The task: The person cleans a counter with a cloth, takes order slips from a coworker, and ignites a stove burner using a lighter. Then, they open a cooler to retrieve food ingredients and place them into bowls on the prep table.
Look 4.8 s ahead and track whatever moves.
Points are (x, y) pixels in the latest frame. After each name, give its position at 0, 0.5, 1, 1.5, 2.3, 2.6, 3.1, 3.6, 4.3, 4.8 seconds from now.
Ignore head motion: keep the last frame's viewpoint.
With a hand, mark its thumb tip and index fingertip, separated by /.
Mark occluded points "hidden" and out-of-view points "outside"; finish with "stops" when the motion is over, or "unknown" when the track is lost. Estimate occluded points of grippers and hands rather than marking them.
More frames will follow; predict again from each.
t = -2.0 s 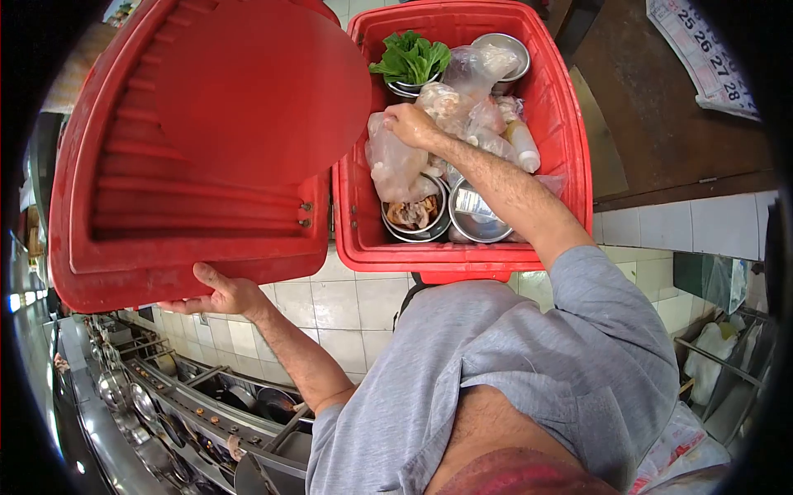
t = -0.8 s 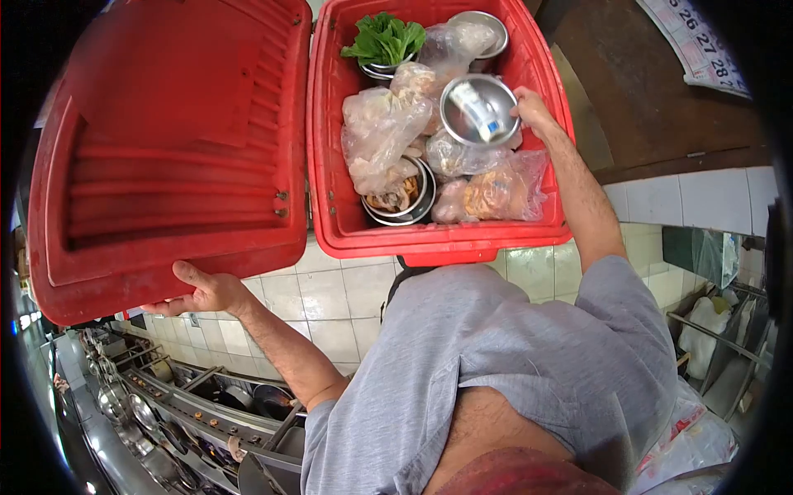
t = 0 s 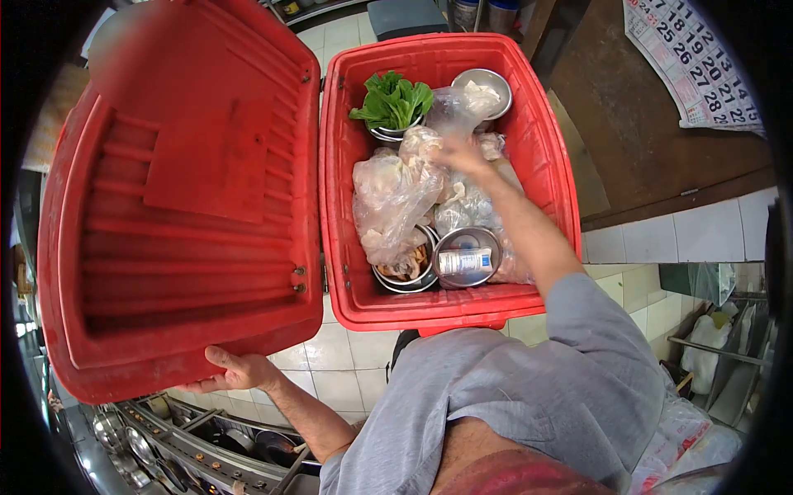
red cooler lid: (186, 198) (196, 181) (198, 181) (201, 178) (206, 177) (172, 224) (192, 189) (201, 197) stops
plastic bag of pink meat pieces: (424, 142) (425, 145) (447, 139) (463, 138) stops
clear bag of greyish seafood: (466, 205) (466, 205) (466, 205) (465, 215) (432, 158) stops
left hand: (205, 349)/(174, 377) (206, 347)/(173, 379) (208, 347)/(173, 377) (208, 347)/(174, 375) (212, 346)/(175, 377) (212, 344)/(184, 371) (221, 355)/(175, 386) (370, 373)/(353, 374) (383, 377)/(374, 379) (390, 386)/(381, 387)
right hand: (433, 157)/(444, 131) (426, 190)/(424, 162) (472, 125)/(468, 112) (475, 187)/(484, 172) (429, 122)/(426, 113) (466, 182)/(459, 177) (472, 207)/(464, 191) (464, 195)/(464, 178) (461, 203)/(465, 200) (471, 198)/(478, 189)

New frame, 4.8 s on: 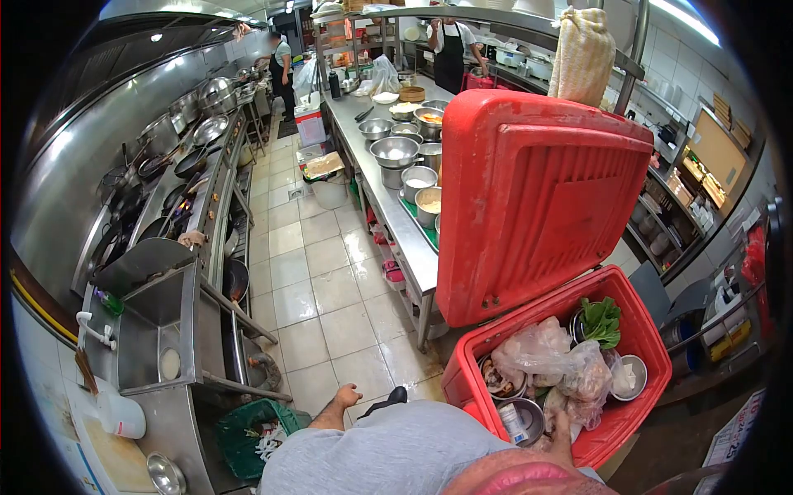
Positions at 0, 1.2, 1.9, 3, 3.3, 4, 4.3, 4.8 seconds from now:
handful of pale raw seafood: hidden (571, 418) (366, 265) (347, 89) (374, 66) (429, 92) (428, 104) (427, 106)
left hand: (362, 397)/(355, 389) (357, 395)/(350, 387) (331, 317)/(333, 316) (343, 130)/(354, 134) (336, 132)/(343, 137) (300, 186)/(299, 189) (317, 161)/(316, 164) (316, 158)/(315, 161)
right hand: (550, 410)/(556, 412) (571, 407)/(568, 410) (390, 270)/(398, 267) (351, 92)/(352, 93) (384, 66)/(386, 67) (434, 94)/(439, 95) (435, 105)/(438, 106) (434, 110)/(437, 111)

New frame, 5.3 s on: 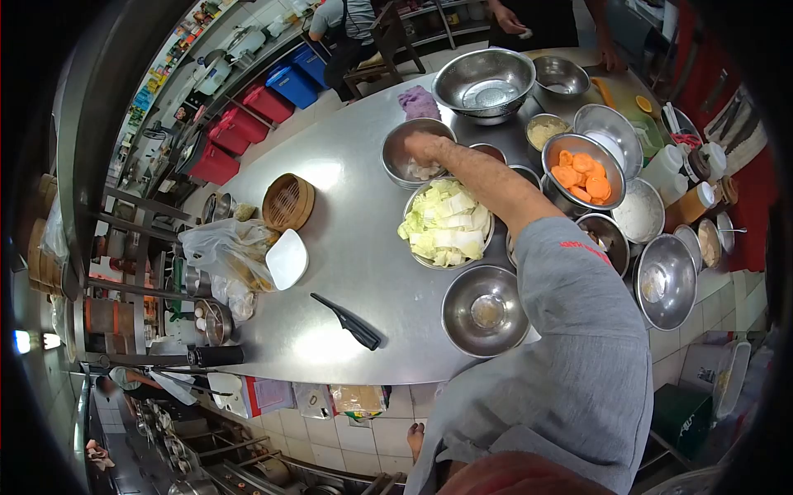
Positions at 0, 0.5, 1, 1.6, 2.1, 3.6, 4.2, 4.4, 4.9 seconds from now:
steel bowl holding a small carton: (756, 232) (756, 232) (756, 232) (756, 232) (756, 232) (756, 212) (746, 231) stops
left hand: (422, 423)/(417, 423) (441, 424)/(433, 422) (465, 412)/(459, 406) (569, 392)/(563, 388) (721, 328)/(720, 318) (746, 201)/(744, 189) (750, 210)/(749, 199) (752, 223)/(751, 216) (760, 234)/(760, 219)
right hand: (415, 150)/(413, 146) (404, 134)/(399, 130) (694, 237)/(695, 218) unknown

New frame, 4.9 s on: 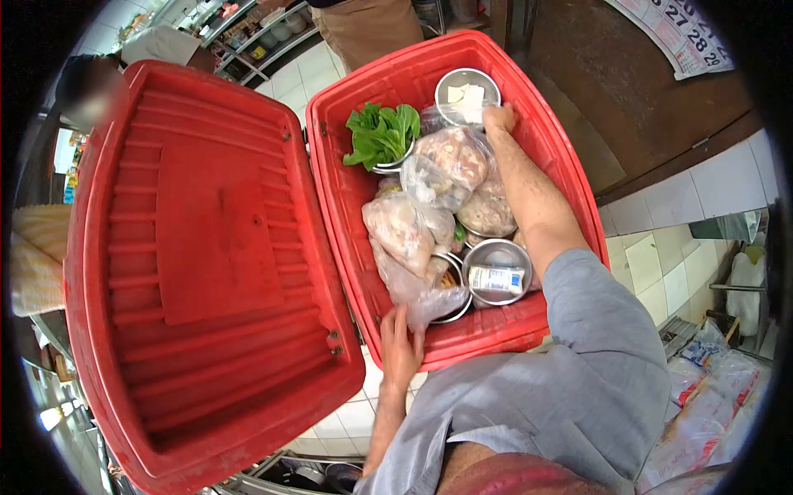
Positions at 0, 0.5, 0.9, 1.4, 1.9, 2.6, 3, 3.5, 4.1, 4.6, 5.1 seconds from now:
steel bowl of tofu: (467, 97) (449, 78) (452, 86) (428, 101) stops
handful of pink raw meat: hidden hidden hidden hidden hidden (476, 96) (428, 169) outside (154, 475) (118, 299) (137, 237)
left hand: (418, 327)/(404, 303) (416, 321)/(402, 304) (415, 321)/(401, 304) (414, 323)/(400, 304) (411, 322)/(396, 306) (411, 324)/(396, 305) (413, 327)/(397, 309) (371, 439)/(362, 425) (369, 468)/(370, 469) (326, 437)/(328, 437) (311, 432)/(313, 430)
right hand: (489, 105)/(503, 107) (470, 82)/(473, 76) (462, 110)/(468, 105) (461, 107)/(458, 105) (463, 112)/(463, 110) (477, 79)/(472, 77) (435, 130)/(419, 125) outside (131, 419)/(136, 422) (129, 253)/(133, 255) (151, 206)/(156, 202)

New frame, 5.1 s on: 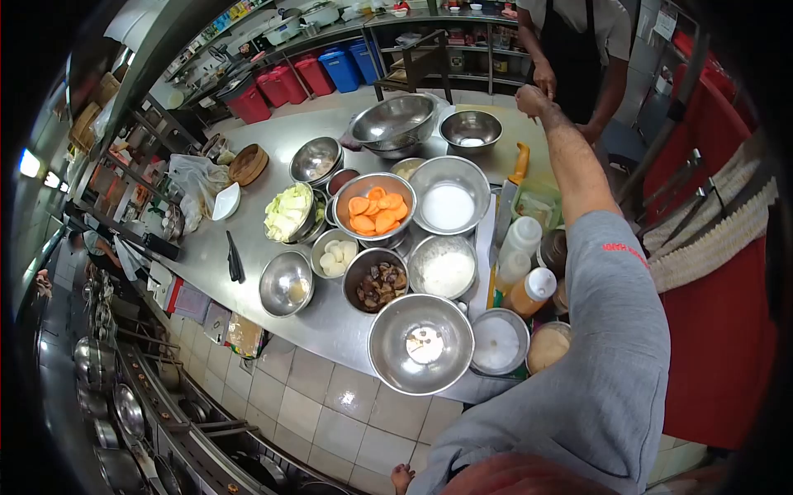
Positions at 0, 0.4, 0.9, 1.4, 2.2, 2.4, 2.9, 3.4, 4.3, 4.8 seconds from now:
red cooler lid: (712, 285) (712, 285) (712, 285) (712, 285) (712, 285) (712, 285) (712, 285) (712, 285) (707, 304) (713, 308)
handful of pink raw meat: (529, 109) (526, 143) hidden hidden hidden hidden hidden hidden hidden hidden
left hand: (408, 464)/(408, 462) (403, 456)/(400, 454) (421, 449)/(418, 444) (463, 470)/(463, 468) (667, 450)/(671, 442) (687, 431)/(692, 421) (693, 406)/(696, 395) (682, 412)/(682, 405) (699, 426)/(688, 446) (704, 428)/(691, 447)
right hand: (522, 101)/(522, 105) (516, 51)/(513, 50) (649, 364)/(657, 323) outside (723, 426)/(722, 421) (718, 403)/(718, 396) (694, 370)/(691, 359) (692, 362)/(687, 358) (685, 344)/(684, 338) (685, 339)/(684, 333)

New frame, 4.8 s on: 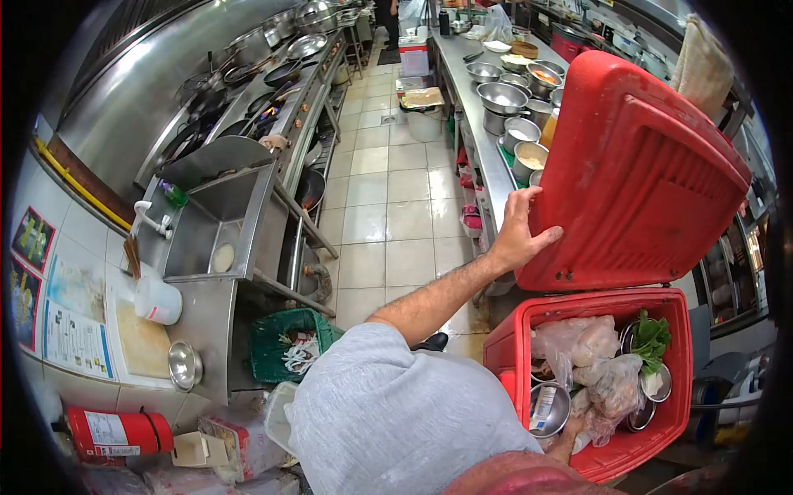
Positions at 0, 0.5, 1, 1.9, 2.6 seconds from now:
red cooler lid: (632, 179) (634, 184) (640, 188) (635, 283) (568, 194)
small handful of raw food pieces: hidden hidden (578, 420) hidden (428, 104)
left hand: (559, 233)/(539, 188) (561, 235)/(539, 186) (565, 238)/(542, 180) (465, 263)/(509, 229) (369, 157)/(369, 159)
right hand: (575, 414)/(579, 413) (570, 419)/(573, 416) (584, 413)/(584, 414) (470, 257)/(462, 255) (428, 98)/(430, 100)

